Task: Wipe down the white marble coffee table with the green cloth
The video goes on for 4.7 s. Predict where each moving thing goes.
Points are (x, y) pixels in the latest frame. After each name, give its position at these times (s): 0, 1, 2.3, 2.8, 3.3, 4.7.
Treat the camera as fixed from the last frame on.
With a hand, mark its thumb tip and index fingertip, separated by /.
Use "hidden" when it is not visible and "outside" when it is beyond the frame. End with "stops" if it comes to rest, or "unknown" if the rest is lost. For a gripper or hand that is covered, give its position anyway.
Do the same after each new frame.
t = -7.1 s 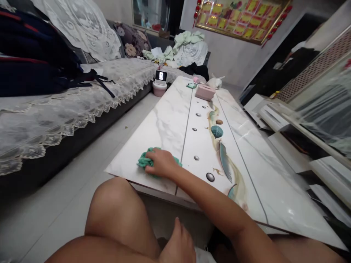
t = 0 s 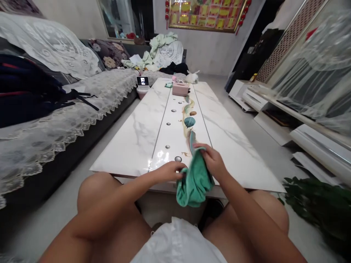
green cloth: (195, 181) (185, 156) (156, 130) (155, 159) (178, 168) (227, 158)
left hand: (183, 177)/(187, 174) (140, 172)/(142, 171) (152, 123)/(151, 118) (149, 150)/(147, 140) (173, 155)/(166, 145) (229, 163)/(225, 150)
right hand: (199, 149)/(191, 149) (237, 186)/(227, 187) (149, 124)/(151, 119) (152, 164)/(151, 151) (173, 162)/(178, 147) (228, 158)/(230, 148)

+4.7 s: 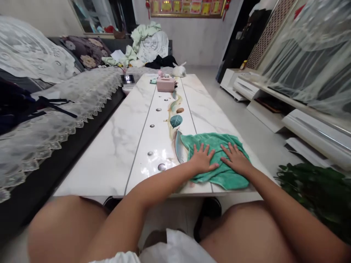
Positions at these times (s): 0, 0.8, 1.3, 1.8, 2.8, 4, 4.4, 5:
green cloth: (217, 159) (235, 162) (227, 138) (235, 156) (193, 149) (190, 140) (192, 141) (174, 140)
left hand: (218, 165)/(214, 150) (241, 151)/(233, 140) (233, 127)/(230, 121) (242, 163)/(241, 152) (188, 138)/(190, 131) (162, 151)/(162, 149) (170, 135)/(167, 134) (152, 131)/(158, 134)
right hand: (219, 157)/(220, 146) (233, 143)/(232, 136) (229, 121)/(228, 118) unknown

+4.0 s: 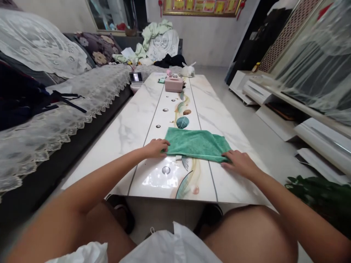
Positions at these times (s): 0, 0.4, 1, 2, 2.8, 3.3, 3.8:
green cloth: (196, 144) (198, 145) (180, 143) (182, 149) (194, 152) (195, 136) (199, 132)
left hand: (167, 154)/(167, 151) (176, 137)/(173, 136) (159, 133)/(164, 135) (176, 142)/(177, 138) (160, 167)/(164, 168) (152, 227)/(151, 232) (154, 225)/(168, 214)
right hand: (224, 160)/(222, 158) (220, 147)/(227, 148) (163, 138)/(168, 132) (192, 146)/(189, 141) (196, 153)/(196, 145) (185, 135)/(189, 129) (190, 133)/(194, 130)

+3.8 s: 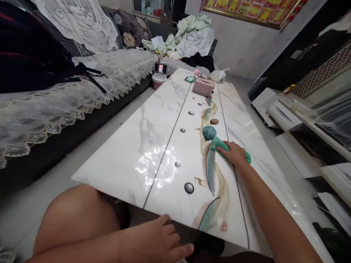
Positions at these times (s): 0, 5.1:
green cloth: (228, 149) (123, 188)
left hand: (170, 259)/(190, 251) outside/(149, 262)
right hand: (217, 147)/(220, 144) (102, 202)/(107, 179)

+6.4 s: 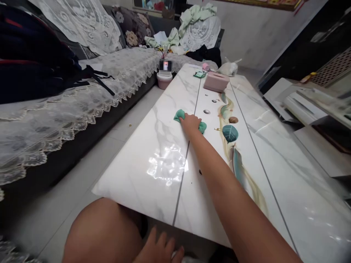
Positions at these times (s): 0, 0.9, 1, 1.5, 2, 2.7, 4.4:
green cloth: (189, 121) (207, 214) (219, 211) (217, 142) (227, 125) outside (306, 195)
left hand: (172, 258)/(180, 249) outside/(184, 252) outside/(186, 251) outside/(181, 245) (176, 251)/(175, 246) outside outside/(174, 243)
right hand: (180, 118)/(184, 118) (191, 220)/(190, 195) (202, 216)/(199, 192) (206, 140)/(209, 134) (220, 119)/(223, 119) outside/(251, 236) (291, 191)/(283, 184)

